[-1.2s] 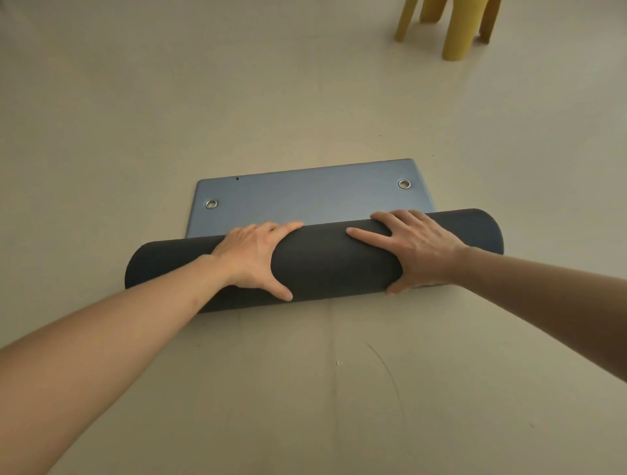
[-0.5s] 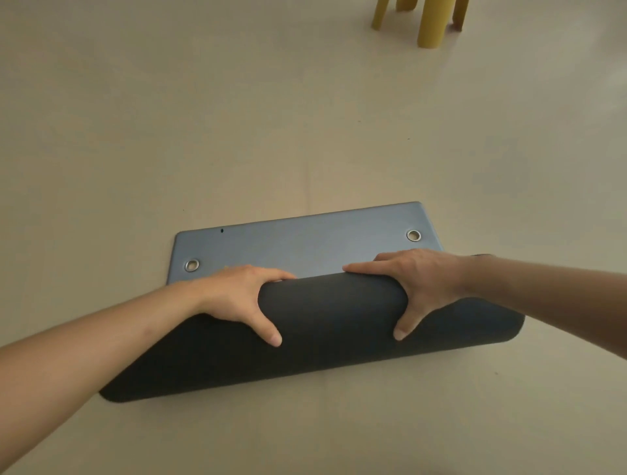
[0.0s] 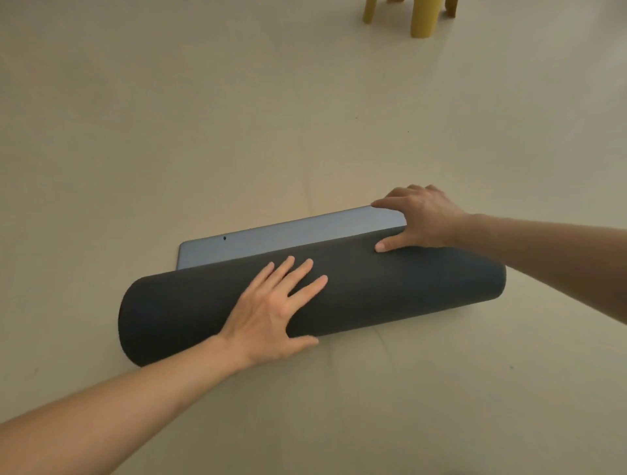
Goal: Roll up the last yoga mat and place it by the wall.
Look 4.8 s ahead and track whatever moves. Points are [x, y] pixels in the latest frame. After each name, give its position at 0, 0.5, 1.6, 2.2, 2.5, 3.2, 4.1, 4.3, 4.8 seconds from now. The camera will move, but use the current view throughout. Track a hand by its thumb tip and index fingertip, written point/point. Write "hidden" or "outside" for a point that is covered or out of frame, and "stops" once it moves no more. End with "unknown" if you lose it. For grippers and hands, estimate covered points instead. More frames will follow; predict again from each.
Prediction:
dark gray yoga mat: [313, 289] [309, 268] [289, 237] [284, 298] [278, 286] [275, 247] outside outside outside
left hand: [318, 340]/[324, 275] [304, 288]/[316, 240] [314, 275]/[315, 196] [292, 334]/[308, 258] [337, 330]/[349, 255] [338, 259]/[335, 192] outside outside outside
right hand: [375, 246]/[374, 207] [391, 314]/[361, 242] [406, 262]/[378, 202] [402, 310]/[373, 249] [394, 289]/[366, 225] [429, 225]/[432, 205] outside outside unknown

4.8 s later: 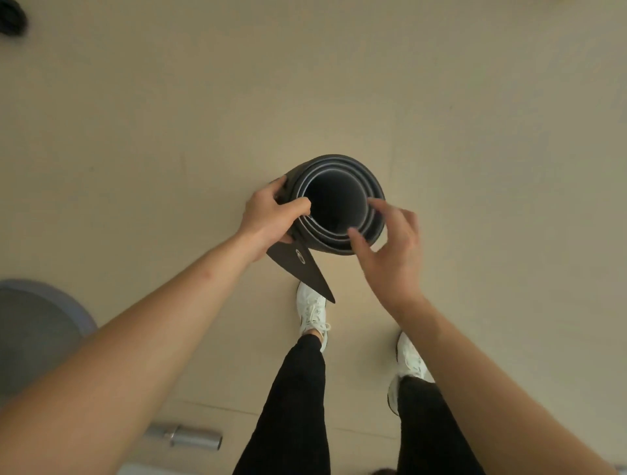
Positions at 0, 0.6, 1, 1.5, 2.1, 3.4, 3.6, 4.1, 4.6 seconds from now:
dark gray yoga mat: [326, 209] [280, 172] [296, 159] [279, 178] [200, 380] outside outside outside outside
left hand: [307, 208]/[310, 189] [254, 189]/[251, 190] [300, 170]/[266, 179] [286, 212]/[259, 197] [221, 412]/[180, 399] outside outside outside outside
right hand: [348, 233]/[369, 199] [313, 172]/[307, 143] [322, 155]/[325, 141] [312, 162]/[276, 133] [222, 358]/[177, 345] outside outside outside outside

